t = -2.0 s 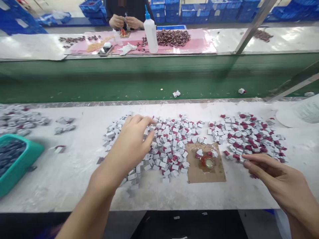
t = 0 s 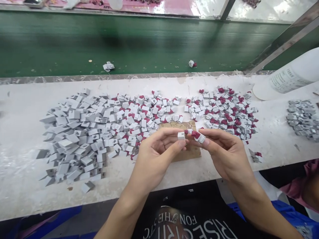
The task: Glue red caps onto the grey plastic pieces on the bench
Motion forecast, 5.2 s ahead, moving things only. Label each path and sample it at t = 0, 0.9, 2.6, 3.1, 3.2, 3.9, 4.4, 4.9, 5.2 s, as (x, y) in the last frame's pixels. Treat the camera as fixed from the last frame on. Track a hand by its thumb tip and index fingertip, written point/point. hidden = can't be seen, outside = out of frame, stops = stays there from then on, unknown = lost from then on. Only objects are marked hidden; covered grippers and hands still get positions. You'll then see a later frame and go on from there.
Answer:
grey plastic piece with red cap: (198, 137) (156, 83) (143, 55) stops
grey plastic piece with red cap: (192, 64) (192, 64) hidden (211, 138) (210, 138) (191, 134) (205, 117) (199, 118) (170, 89)
small grey plastic block: (181, 135) (153, 86) (139, 56) stops
small grey plastic block: hidden hidden hidden hidden hidden (168, 129) (189, 120) (191, 122) (166, 93)
left hand: (189, 139)/(187, 133) (158, 97)/(161, 93) (103, 105)/(105, 107) unknown
right hand: (202, 138)/(198, 133) (181, 85)/(175, 77) unknown

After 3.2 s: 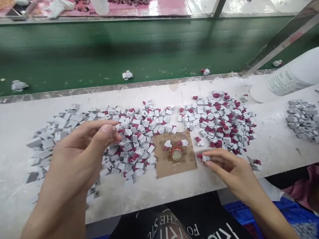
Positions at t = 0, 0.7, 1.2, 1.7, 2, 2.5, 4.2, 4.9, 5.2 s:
grey plastic piece with red cap: (203, 157) (180, 157) (191, 145) (184, 145) (153, 110) (166, 72) (19, 78) stops
grey plastic piece with red cap: (205, 71) (205, 71) (205, 71) (205, 71) (205, 71) (184, 83) (183, 160) (196, 148) (195, 147)
small grey plastic block: hidden (155, 152) (176, 142) (176, 142) (150, 114) hidden (14, 79) stops
small grey plastic block: hidden hidden hidden hidden hidden hidden (123, 141) (178, 144) (184, 143)
right hand: (204, 160)/(202, 156) (188, 162)/(180, 161) (197, 147)/(195, 140) (188, 151)/(184, 145) (175, 99)/(168, 93) (175, 87)/(180, 84) (190, 162)/(181, 161) (196, 150)/(195, 141) (194, 149)/(191, 141)

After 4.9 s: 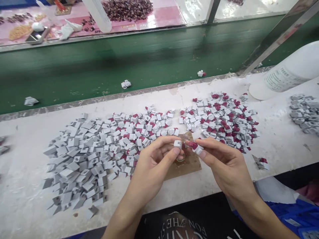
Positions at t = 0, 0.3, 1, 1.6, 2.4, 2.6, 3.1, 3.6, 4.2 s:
grey plastic piece with red cap: (196, 147) (195, 146) (166, 104) (172, 73) (136, 74) stops
grey plastic piece with red cap: (201, 73) (201, 73) (201, 73) (201, 124) (204, 158) (204, 162) (192, 160) (190, 160) (185, 160)
small grey plastic block: (178, 144) (183, 143) (162, 107) (151, 95) (135, 77) stops
small grey plastic block: hidden hidden hidden hidden hidden hidden hidden (112, 139) (142, 148)
left hand: (181, 145)/(183, 142) (185, 145)/(189, 142) (165, 110)/(166, 108) (178, 72)/(173, 71) (100, 133)/(104, 133) (103, 133)/(106, 132) (105, 134)/(111, 130) (117, 139)/(119, 133) (147, 150)/(141, 143)
right hand: (197, 150)/(196, 142) (195, 150)/(192, 141) (185, 84)/(177, 75) (195, 128)/(193, 128) unknown

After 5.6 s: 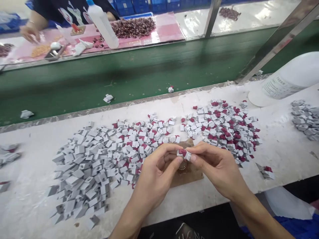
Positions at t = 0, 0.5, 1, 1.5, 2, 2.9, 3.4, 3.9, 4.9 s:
grey plastic piece with red cap: (186, 155) (131, 94) (160, 85) (123, 122) stops
grey plastic piece with red cap: (171, 89) (178, 111) (187, 138) (209, 179) (210, 190) (190, 212) (200, 214) (192, 165) (140, 121)
grey plastic piece with red cap: hidden hidden hidden hidden (214, 102) (214, 102) (214, 102) (214, 102) (203, 126)
small grey plastic block: (179, 153) (127, 96) (123, 111) (120, 125) stops
small grey plastic block: hidden hidden hidden hidden (111, 140) (174, 193) (191, 196) (181, 152) (138, 124)
left hand: (182, 156)/(185, 153) (146, 97)/(146, 99) (172, 84)/(168, 85) (106, 134)/(112, 130) (121, 140)/(106, 145) (183, 180)/(181, 170) (195, 179)/(194, 171) (185, 148)/(184, 140) (156, 83)/(157, 84)
right hand: (188, 157)/(184, 155) (154, 83)/(153, 86) (193, 137)/(192, 136) (212, 182)/(211, 171) (214, 184)/(209, 175) (196, 178)/(193, 169) (197, 182)/(194, 175) (196, 137)/(190, 128) (206, 122)/(203, 121)

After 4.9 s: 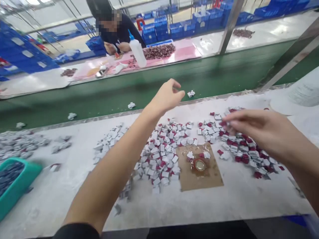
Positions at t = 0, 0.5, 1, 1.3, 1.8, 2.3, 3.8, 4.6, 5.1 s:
grey plastic piece with red cap: (225, 124) (238, 194) (233, 188) (229, 184) (218, 186) (210, 180) (214, 192) (191, 97) (172, 113)
grey plastic piece with red cap: (248, 107) (248, 107) (248, 107) (248, 107) (248, 107) (248, 107) (248, 107) (196, 94) (222, 145)
small grey plastic block: hidden hidden hidden hidden (144, 172) (163, 208) (207, 190) (181, 136) (170, 114)
left hand: (181, 89)/(180, 91) (128, 166)/(131, 155) (130, 158)/(135, 159) (136, 163)/(139, 159) (147, 173)/(144, 165) (161, 212)/(166, 198) (208, 180)/(209, 174) (189, 98)/(187, 98) (172, 108)/(172, 105)
right hand: (227, 122)/(224, 123) (240, 194)/(234, 182) unknown

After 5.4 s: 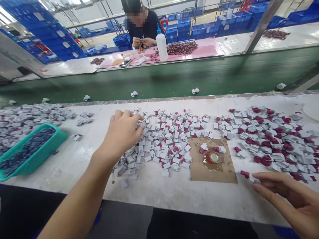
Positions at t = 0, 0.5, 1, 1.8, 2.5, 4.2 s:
grey plastic piece with red cap: (244, 144) (247, 167) (231, 161) (234, 166) (233, 169) (200, 88)
grey plastic piece with red cap: (281, 86) (281, 86) (281, 86) (281, 86) (281, 86) (249, 175)
small grey plastic block: hidden (158, 144) (194, 183) (202, 179) (222, 165) (198, 90)
left hand: (141, 124)/(143, 121) (162, 146)/(157, 143) (191, 186)/(198, 183) (201, 179)/(203, 178) (223, 168)/(225, 166) (141, 124)/(145, 124)

